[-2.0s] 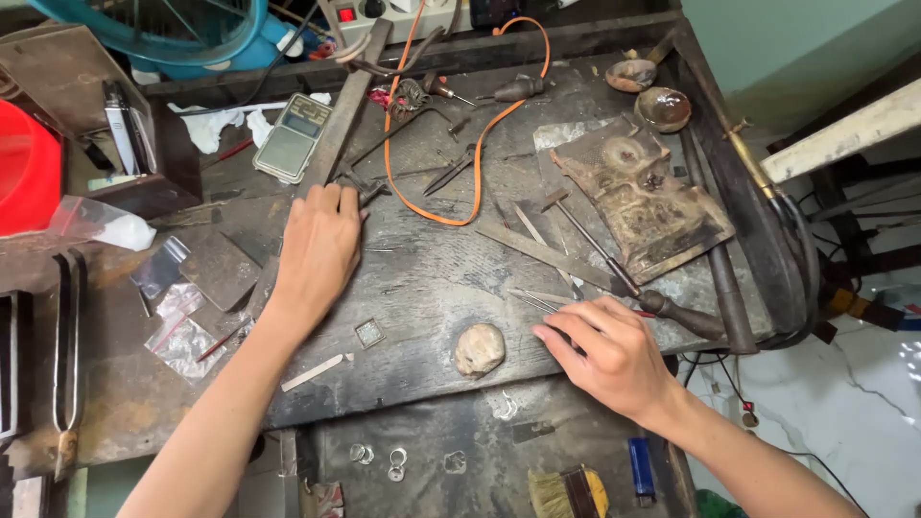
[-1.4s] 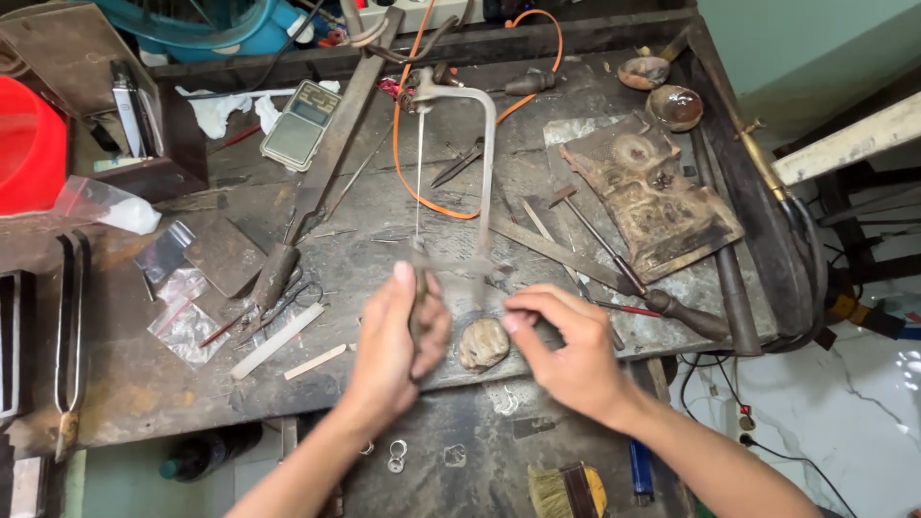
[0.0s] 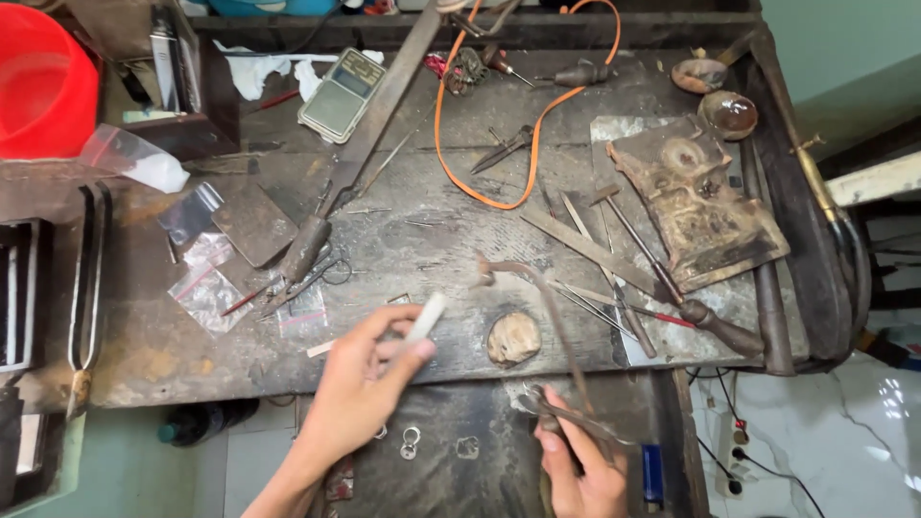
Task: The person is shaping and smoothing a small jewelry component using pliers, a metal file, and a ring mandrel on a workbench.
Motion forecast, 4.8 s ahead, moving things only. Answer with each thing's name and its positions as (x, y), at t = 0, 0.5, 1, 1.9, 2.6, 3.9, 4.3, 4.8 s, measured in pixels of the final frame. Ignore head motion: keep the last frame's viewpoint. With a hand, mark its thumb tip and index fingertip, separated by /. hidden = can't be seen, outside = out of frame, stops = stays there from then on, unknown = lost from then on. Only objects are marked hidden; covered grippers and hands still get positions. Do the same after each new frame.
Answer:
jeweler's frame saw: (547, 353) (493, 379) (566, 350) (548, 365) (512, 351) (491, 356) (505, 386) (560, 385)
white wax stick: (420, 327) (427, 333) (302, 319) stops
small flat metal strip: (322, 348) (322, 348) (347, 334) (483, 343) (477, 352) (475, 355) (473, 356) (490, 369)
left hand: (430, 349)/(429, 319) (419, 351)/(434, 355) (361, 340)/(357, 319) (479, 344)/(482, 327) (489, 355)/(499, 342) (483, 355)/(500, 344) (485, 356)/(500, 344) (493, 387)/(496, 360)
right hand: (552, 432)/(550, 397) (518, 439)/(516, 408) (564, 426)/(573, 392) (557, 463)/(563, 413) (537, 422)/(538, 388) (530, 419)/(527, 386) (540, 445)/(539, 412) (575, 455)/(585, 426)

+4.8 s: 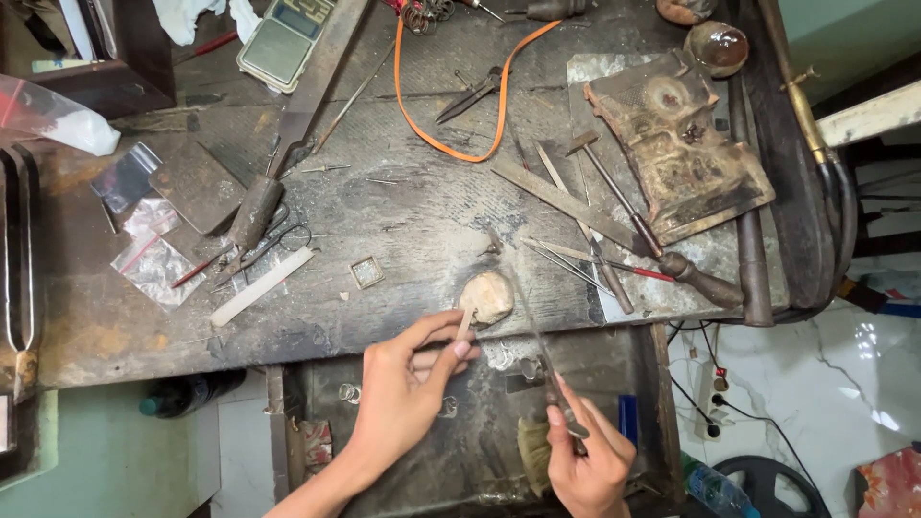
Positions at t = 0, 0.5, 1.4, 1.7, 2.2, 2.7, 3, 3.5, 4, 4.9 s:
jeweler's frame saw: (537, 342) (532, 331) (488, 315) (484, 315) (496, 344) (485, 318) (501, 346) (484, 314) (492, 335) (509, 358)
small flat metal strip: (463, 329) (457, 332) (460, 310) stops
left hand: (465, 347)/(469, 320) (459, 334)/(460, 327) (462, 314)/(455, 337) (462, 313)/(454, 338) (462, 315)/(463, 330) (464, 315)/(466, 329) (463, 316)/(466, 330) (462, 314)/(451, 341) (463, 315)/(468, 315) (462, 315)/(466, 315)
right hand: (551, 411)/(562, 383) (551, 407)/(555, 378) (514, 387)/(513, 377) (513, 387)/(511, 358) (525, 414)/(524, 380) (513, 390)/(511, 354) (532, 420)/(528, 392) (512, 387)/(512, 353) (522, 404)/(518, 369) (537, 431)/(531, 397)

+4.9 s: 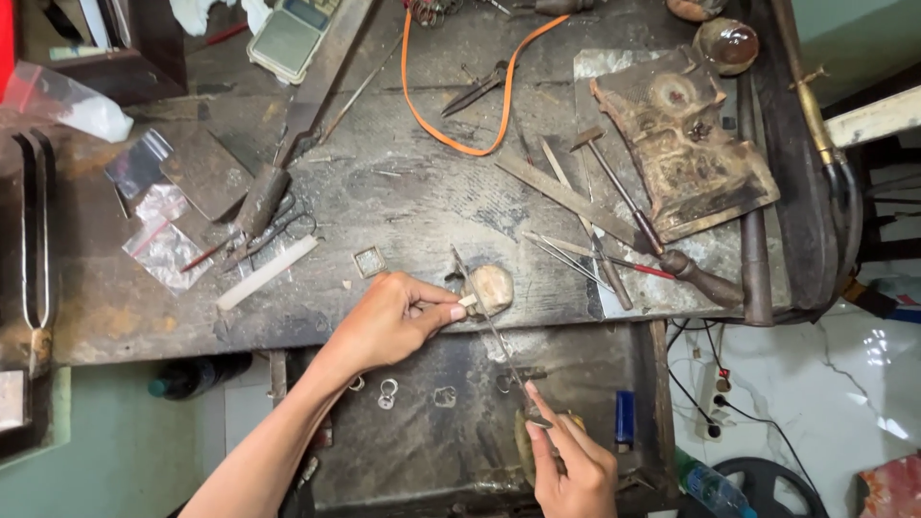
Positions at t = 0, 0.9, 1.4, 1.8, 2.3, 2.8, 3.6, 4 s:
jeweler's frame saw: (507, 353) (489, 321) (481, 308) (484, 314) (504, 348) (495, 332) (487, 316) (487, 318)
right hand: (532, 425)/(527, 392) (513, 392)/(513, 358) (504, 378)/(505, 338) (506, 385)/(509, 345) (529, 422)/(529, 431) (519, 403)/(521, 368) (511, 391)/(513, 355) (511, 392)/(513, 354)

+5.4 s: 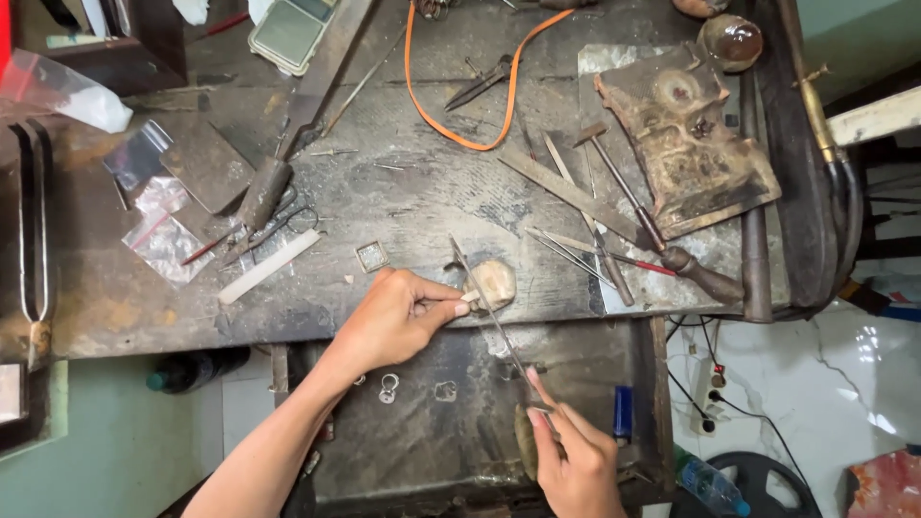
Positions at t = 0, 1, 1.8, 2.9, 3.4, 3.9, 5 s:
jeweler's frame saw: (502, 338) (479, 294) (482, 301) (481, 299) (501, 336) (481, 299) (484, 310)
right hand: (534, 413)/(530, 414) (505, 366)/(505, 331) (509, 373)/(511, 333) (509, 370)/(509, 330) (535, 415)/(534, 373) (509, 372)/(510, 331) (515, 383)/(514, 345)

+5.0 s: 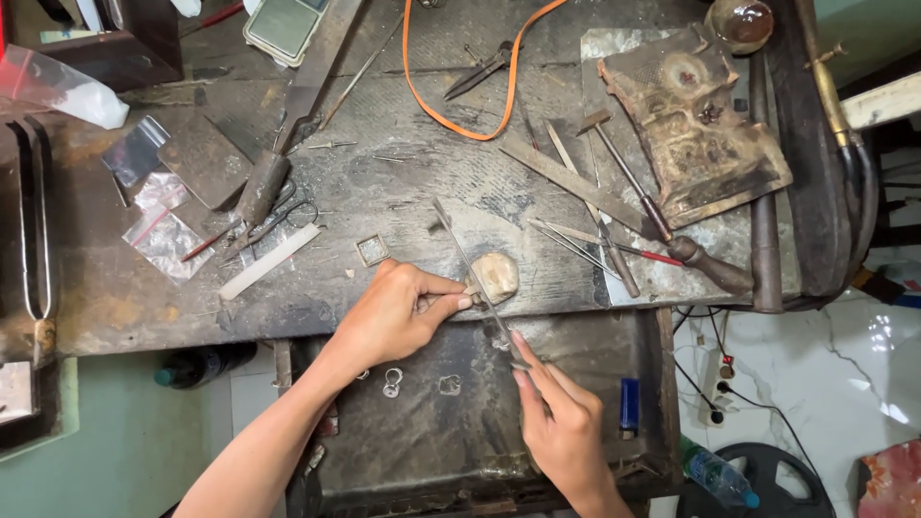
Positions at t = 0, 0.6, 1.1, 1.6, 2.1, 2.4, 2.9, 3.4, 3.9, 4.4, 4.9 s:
jeweler's frame saw: (486, 302) (488, 303) (486, 300) (494, 314) (485, 297) (493, 313) (488, 293) stops
right hand: (518, 376)/(516, 337) (517, 371)/(517, 339) (514, 370)/(512, 346) (522, 385)/(522, 358) (512, 367)/(514, 335) (521, 384)/(521, 365) (512, 363)/(507, 341) (513, 364)/(509, 339) (513, 368)/(509, 351) (510, 356)/(508, 328) (512, 360)/(505, 344)

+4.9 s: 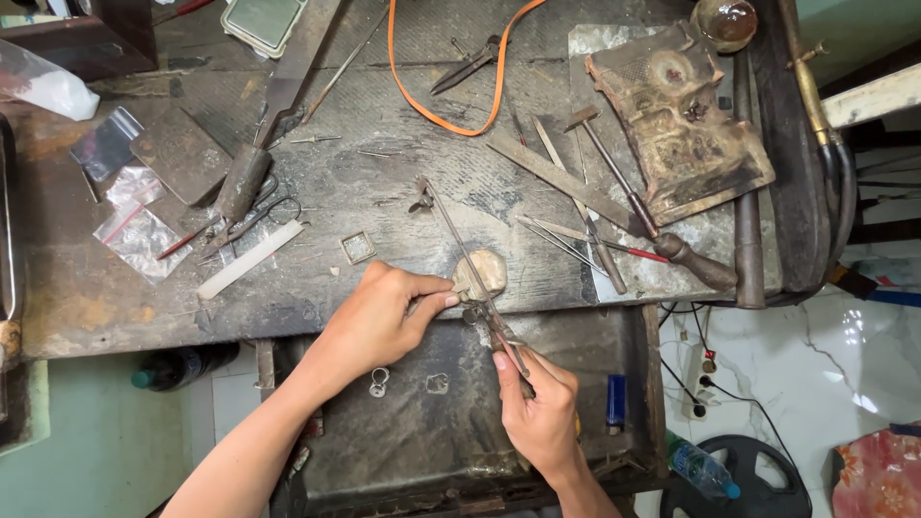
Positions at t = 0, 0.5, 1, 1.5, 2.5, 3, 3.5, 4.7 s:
jeweler's frame saw: (476, 283) (491, 305) (546, 280) (537, 267) (530, 264) stops
small flat metal strip: (455, 291) (452, 293) (465, 344) (459, 357) (447, 369) (437, 378) (440, 393) (458, 297)
large flat file with wooden handle: (292, 72) (292, 72) (292, 72) (292, 72) (292, 72) (292, 72) (292, 72) (533, 361)
left hand: (450, 298)/(457, 304) (453, 301)/(456, 293) (467, 357)/(483, 340) (458, 367)/(478, 349) (448, 382)/(464, 371) (440, 387)/(446, 380) (443, 404)/(449, 396) (456, 296)/(458, 302)
right hand: (500, 358)/(492, 342) (514, 383)/(509, 369) (582, 349)/(597, 327) (585, 327)/(599, 301) (536, 377)/(535, 363) (592, 323)/(590, 309) (296, 75)/(346, 49) (574, 470)/(568, 428)

